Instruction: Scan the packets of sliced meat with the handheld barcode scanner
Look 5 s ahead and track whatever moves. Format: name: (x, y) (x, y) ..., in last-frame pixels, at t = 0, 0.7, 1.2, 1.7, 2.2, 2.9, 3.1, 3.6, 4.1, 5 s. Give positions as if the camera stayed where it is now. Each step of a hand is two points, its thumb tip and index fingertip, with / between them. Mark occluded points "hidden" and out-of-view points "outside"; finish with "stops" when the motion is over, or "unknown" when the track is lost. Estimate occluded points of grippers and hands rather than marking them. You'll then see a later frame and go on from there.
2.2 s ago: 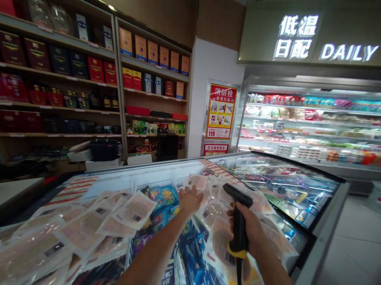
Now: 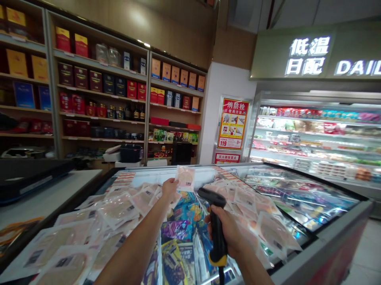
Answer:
black and yellow barcode scanner: (217, 226) (221, 219) (223, 218) (239, 216) (251, 220) (244, 223) (245, 223) (220, 227) (224, 223) (240, 223)
sliced meat packet: hidden (169, 197) (159, 205) (158, 206) (156, 206) (156, 206) (156, 206) (156, 206) hidden hidden
sliced meat packet: hidden hidden hidden (210, 191) (210, 191) (218, 197) (215, 193) (189, 179) (181, 188) (164, 199)
right hand: (213, 205)/(208, 212) (218, 203)/(215, 207) (220, 202)/(218, 205) (236, 200)/(233, 204) (247, 204)/(244, 208) (241, 206)/(237, 210) (242, 205)/(238, 209) (218, 206)/(214, 213) (222, 205)/(218, 209) (237, 206)/(234, 211)

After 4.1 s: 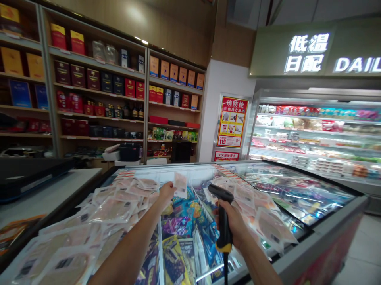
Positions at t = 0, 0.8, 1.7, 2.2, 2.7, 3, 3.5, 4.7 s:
black and yellow barcode scanner: (223, 218) (238, 218) (272, 223) (261, 221) (233, 229) (231, 230) (227, 222) (262, 226)
sliced meat packet: (180, 185) (164, 197) (164, 194) (164, 194) (164, 194) (164, 194) hidden hidden
sliced meat packet: hidden (216, 192) (216, 192) (213, 193) (202, 183) (199, 182) (175, 186) (161, 194)
left hand: (174, 190)/(174, 191) (163, 189)/(164, 186) unknown
right hand: (220, 200)/(217, 205) (235, 201)/(233, 206) (268, 206)/(265, 211) (257, 204)/(255, 209) (230, 209)/(226, 215) (227, 211)/(223, 217) (223, 205)/(221, 210) (258, 209)/(255, 212)

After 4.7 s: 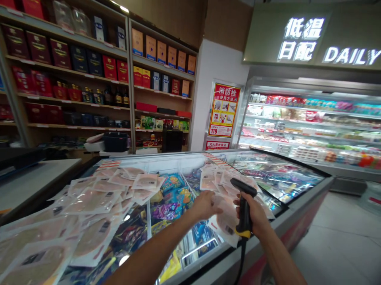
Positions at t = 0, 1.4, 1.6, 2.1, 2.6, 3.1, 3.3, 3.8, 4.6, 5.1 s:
black and yellow barcode scanner: (244, 207) (200, 211) (204, 207) (216, 205) (229, 207) (238, 209) (244, 211) (241, 210) (205, 213) (214, 208)
sliced meat packet: (225, 219) (168, 167) (160, 169) (147, 176) (145, 178) (143, 180) (143, 180) (143, 180) (143, 180) hidden
sliced meat packet: hidden hidden hidden (206, 193) (206, 193) (212, 193) (212, 192) (203, 186) (180, 171) (157, 178)
left hand: (220, 212)/(216, 196) (165, 172)/(165, 169) (158, 173)/(157, 171) (142, 178)/(141, 177) unknown
right hand: (241, 193)/(239, 196) (196, 193)/(192, 199) (200, 191)/(198, 196) (213, 190)/(211, 194) (226, 192)/(224, 196) (234, 194)/(232, 198) (241, 195)/(239, 200) (237, 195)/(235, 199) (203, 194)/(200, 201) (211, 192)/(209, 197)

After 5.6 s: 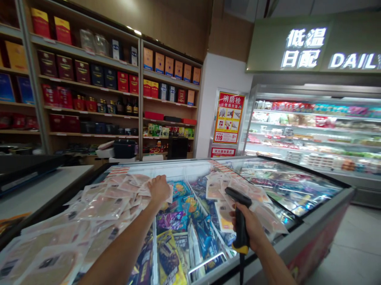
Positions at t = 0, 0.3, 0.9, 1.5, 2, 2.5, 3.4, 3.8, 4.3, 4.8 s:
black and yellow barcode scanner: (240, 220) (257, 224) (264, 227) (215, 213) (214, 212) (231, 214) (254, 219) (258, 218) (247, 215) (242, 215)
sliced meat packet: (226, 215) (226, 215) (228, 212) (194, 183) (187, 185) (169, 193) (162, 196) stops
left hand: (166, 184)/(166, 179) (208, 200)/(204, 193) (222, 212)/(219, 202) (192, 183)/(187, 173) (184, 183)/(181, 174) (166, 189)/(166, 183) (206, 193)/(201, 186) (214, 192)/(207, 182) (211, 190)/(205, 186) (208, 188)/(209, 187)
right hand: (236, 203)/(234, 208) (252, 208)/(251, 212) (260, 209)/(258, 215) (212, 195)/(209, 202) (210, 195)/(208, 201) (228, 197)/(227, 203) (251, 202)/(249, 208) (255, 201)/(253, 207) (243, 198)/(242, 204) (239, 197)/(236, 203)

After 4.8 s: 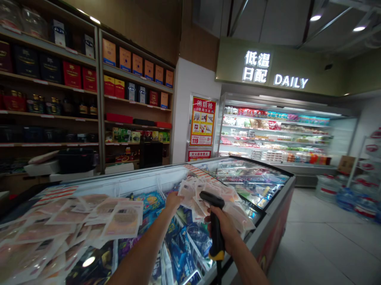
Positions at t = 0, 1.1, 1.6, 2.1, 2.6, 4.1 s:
black and yellow barcode scanner: (215, 225) (205, 224) (211, 225) (212, 222) (231, 217) (209, 227)
sliced meat packet: (188, 193) (131, 217) (126, 224) (103, 231) (90, 242) (90, 242)
sliced meat packet: hidden hidden hidden hidden (190, 192) (169, 190)
left hand: (182, 199)/(183, 196) (121, 215)/(125, 206) (128, 222)/(131, 210) (124, 223)/(128, 218) (185, 202)/(181, 196) (161, 199)/(163, 197)
right hand: (211, 205)/(209, 211) (202, 207)/(200, 213) (206, 211)/(205, 213) (205, 211)/(205, 211) (226, 203)/(225, 206) (205, 209)/(202, 214)

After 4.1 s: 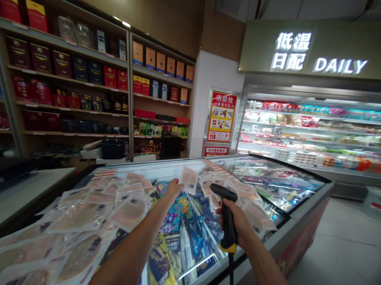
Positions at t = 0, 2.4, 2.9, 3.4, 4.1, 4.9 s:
black and yellow barcode scanner: (227, 217) (216, 217) (224, 216) (226, 216) (256, 218) (254, 216)
sliced meat packet: (189, 180) (153, 191) (153, 191) hidden hidden hidden
sliced meat packet: hidden (192, 191) (178, 195) (155, 198) stops
left hand: (182, 186)/(184, 185) (187, 185)/(189, 184) (169, 191)/(172, 191) (145, 192)/(149, 190) (201, 194)/(198, 189) (205, 186)/(202, 182)
right hand: (224, 200)/(221, 204) (215, 196)/(211, 203) (221, 197)/(218, 203) (224, 199)/(222, 203) (253, 202)/(251, 207) (251, 200)/(249, 205)

